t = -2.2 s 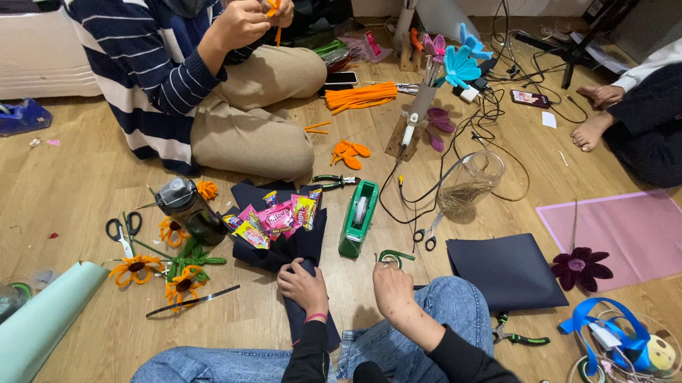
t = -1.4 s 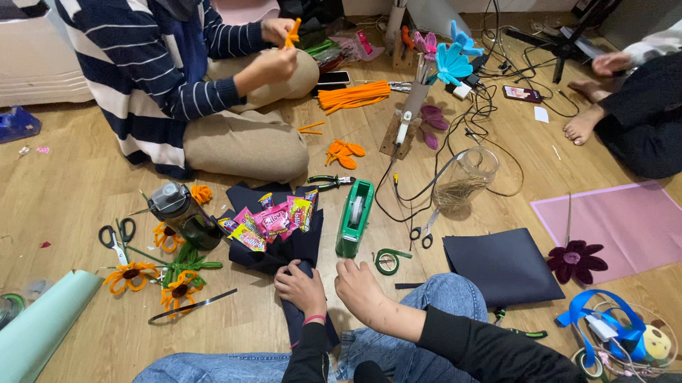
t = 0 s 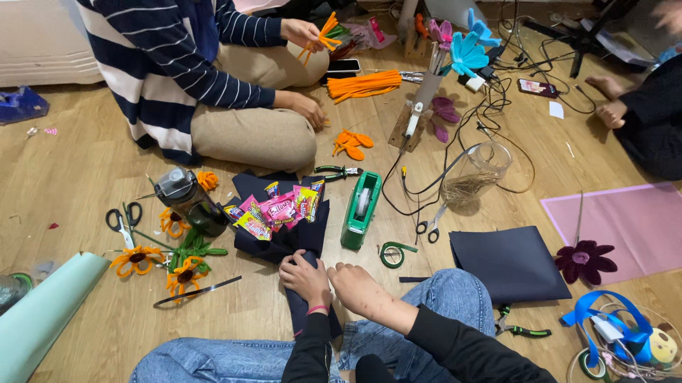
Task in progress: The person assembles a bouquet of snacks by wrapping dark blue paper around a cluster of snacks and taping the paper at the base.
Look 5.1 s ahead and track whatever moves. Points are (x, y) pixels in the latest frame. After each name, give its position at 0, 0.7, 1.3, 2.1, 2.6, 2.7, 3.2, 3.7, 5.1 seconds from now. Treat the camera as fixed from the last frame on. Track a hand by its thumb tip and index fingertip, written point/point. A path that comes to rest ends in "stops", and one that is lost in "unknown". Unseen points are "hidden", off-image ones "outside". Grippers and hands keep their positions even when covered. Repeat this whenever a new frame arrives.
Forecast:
left hand: (317, 261)/(302, 254) (317, 267)/(302, 257) (294, 261)/(297, 265) (301, 261)/(301, 262) (307, 255)/(299, 259) (307, 256)/(299, 259) (304, 258)/(299, 259) (309, 262)/(301, 259) (310, 260)/(304, 255)
right hand: (344, 286)/(335, 280) (321, 290)/(323, 282) (314, 274)/(319, 271) (308, 259)/(310, 259) (309, 255)/(313, 258) (310, 256)/(313, 259) (309, 256)/(310, 259) (312, 270)/(316, 268) (316, 258)/(319, 261)

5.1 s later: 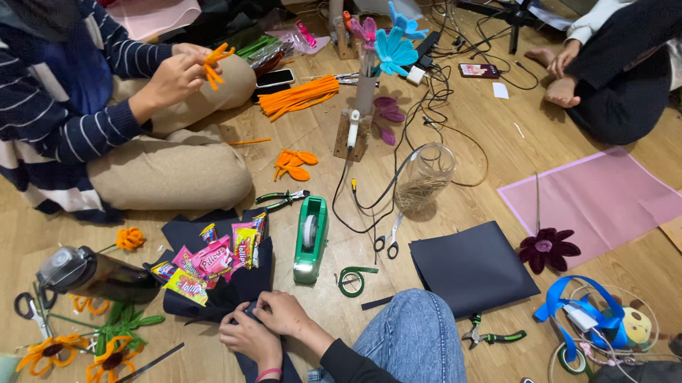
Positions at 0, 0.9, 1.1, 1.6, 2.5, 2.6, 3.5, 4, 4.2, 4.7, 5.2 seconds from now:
left hand: (253, 310)/(245, 306) (239, 319)/(240, 315) (236, 319)/(239, 318) (242, 313)/(244, 320) (241, 316)/(244, 323) (234, 316)/(238, 320) (243, 321)/(242, 312) (251, 320)/(247, 314) (251, 319)/(247, 313) (251, 322)/(248, 315) (242, 314)/(243, 316)
right hand: (255, 309)/(260, 311) (266, 301)/(265, 298) (262, 301)/(263, 298) (251, 310)/(252, 306) (250, 310)/(253, 306) (240, 308)/(246, 305) (242, 313)/(247, 314) (244, 316)/(248, 309) (241, 315)/(246, 309) (234, 316)/(245, 311) (252, 312)/(251, 303)

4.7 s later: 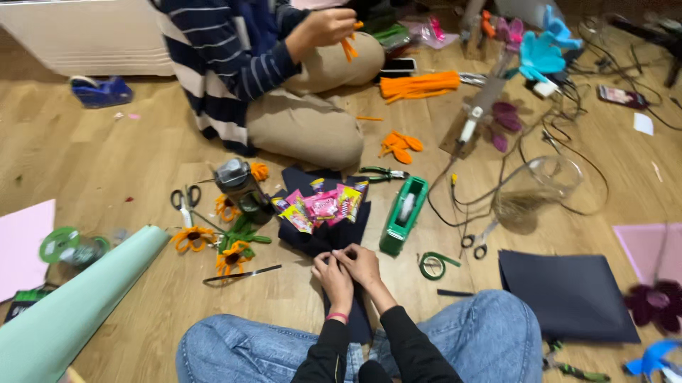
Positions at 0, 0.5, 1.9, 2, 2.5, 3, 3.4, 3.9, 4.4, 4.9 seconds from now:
left hand: (341, 264)/(339, 257) (337, 254)/(337, 256) (337, 251)/(333, 251) (338, 251)/(333, 251) (340, 252)/(327, 251) (341, 251)/(334, 253) (340, 252)/(334, 255) (337, 255)/(335, 254) (346, 266)/(345, 256) (350, 262)/(344, 256)
right hand: (336, 252)/(342, 252) (345, 255)/(344, 249) (342, 261)/(343, 253) (343, 261)/(343, 253) (343, 260)/(345, 254) (343, 260)/(346, 257) (344, 261)/(345, 258) (343, 261)/(344, 259) (353, 264)/(351, 255) (355, 260)/(354, 251)

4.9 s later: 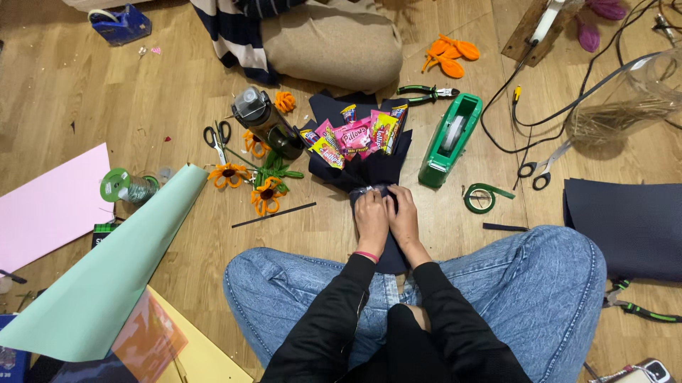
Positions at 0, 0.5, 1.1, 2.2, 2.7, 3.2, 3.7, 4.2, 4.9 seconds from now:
left hand: (384, 198)/(377, 192) (384, 198)/(378, 192) (381, 196)/(379, 189) (374, 186)/(372, 180) (381, 186)/(384, 181) (381, 184)/(388, 181) (384, 184)/(391, 186) (388, 189)/(386, 172) (376, 203)/(381, 192)
right hand: (389, 196)/(388, 186) (387, 197)/(384, 189) (385, 192)/(390, 175) (384, 188)/(406, 173) (385, 189)/(415, 179) (387, 193)/(394, 194) (389, 196)/(392, 190) (383, 197)/(386, 195) (381, 193)/(382, 194)

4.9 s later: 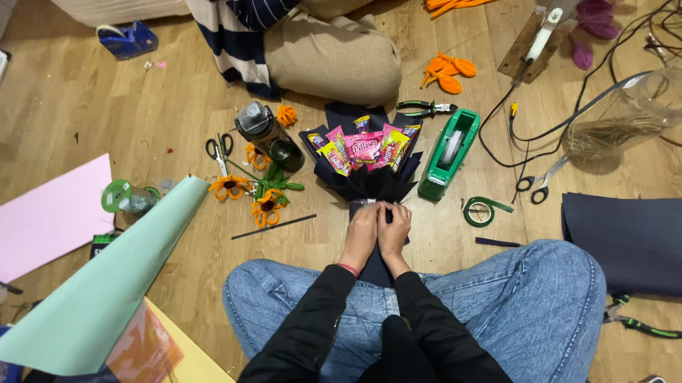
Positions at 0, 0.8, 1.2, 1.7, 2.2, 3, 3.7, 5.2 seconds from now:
left hand: (377, 215)/(382, 204) (384, 224)/(379, 204) (385, 221)/(379, 203) (385, 221)/(381, 203) (386, 222)/(381, 202) (390, 202)/(378, 189) (386, 192)/(378, 191) (377, 199)/(374, 196)
right hand: (382, 205)/(384, 206) (391, 211)/(404, 210) (393, 208)/(405, 209) (390, 201)/(400, 201) (393, 203)/(400, 198) (393, 207)/(404, 198) (391, 205)/(400, 201) (393, 200)/(399, 205)

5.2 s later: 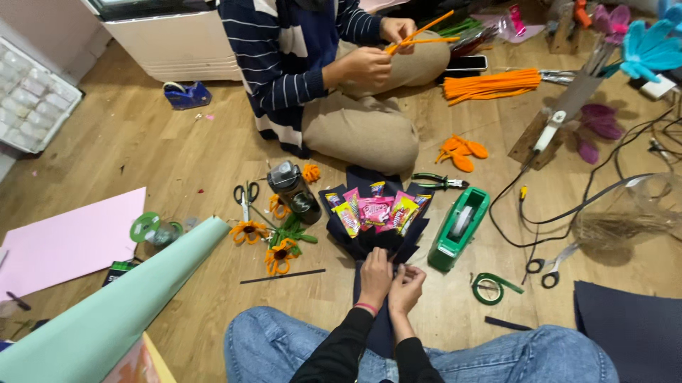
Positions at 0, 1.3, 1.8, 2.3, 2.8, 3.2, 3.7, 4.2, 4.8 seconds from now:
snack bouquet wrapped in dark blue paper: (376, 240) (378, 243) (376, 243) (374, 244) (373, 243) (373, 242) (374, 246) (375, 246) (390, 250)
left hand: (388, 262)/(385, 258) (390, 263)/(388, 261) (393, 282)/(397, 272) (397, 295)/(395, 276) (397, 295)/(394, 275) (396, 288)/(392, 270) (389, 269)/(349, 260) (377, 273)/(359, 270) (401, 271)/(382, 266)

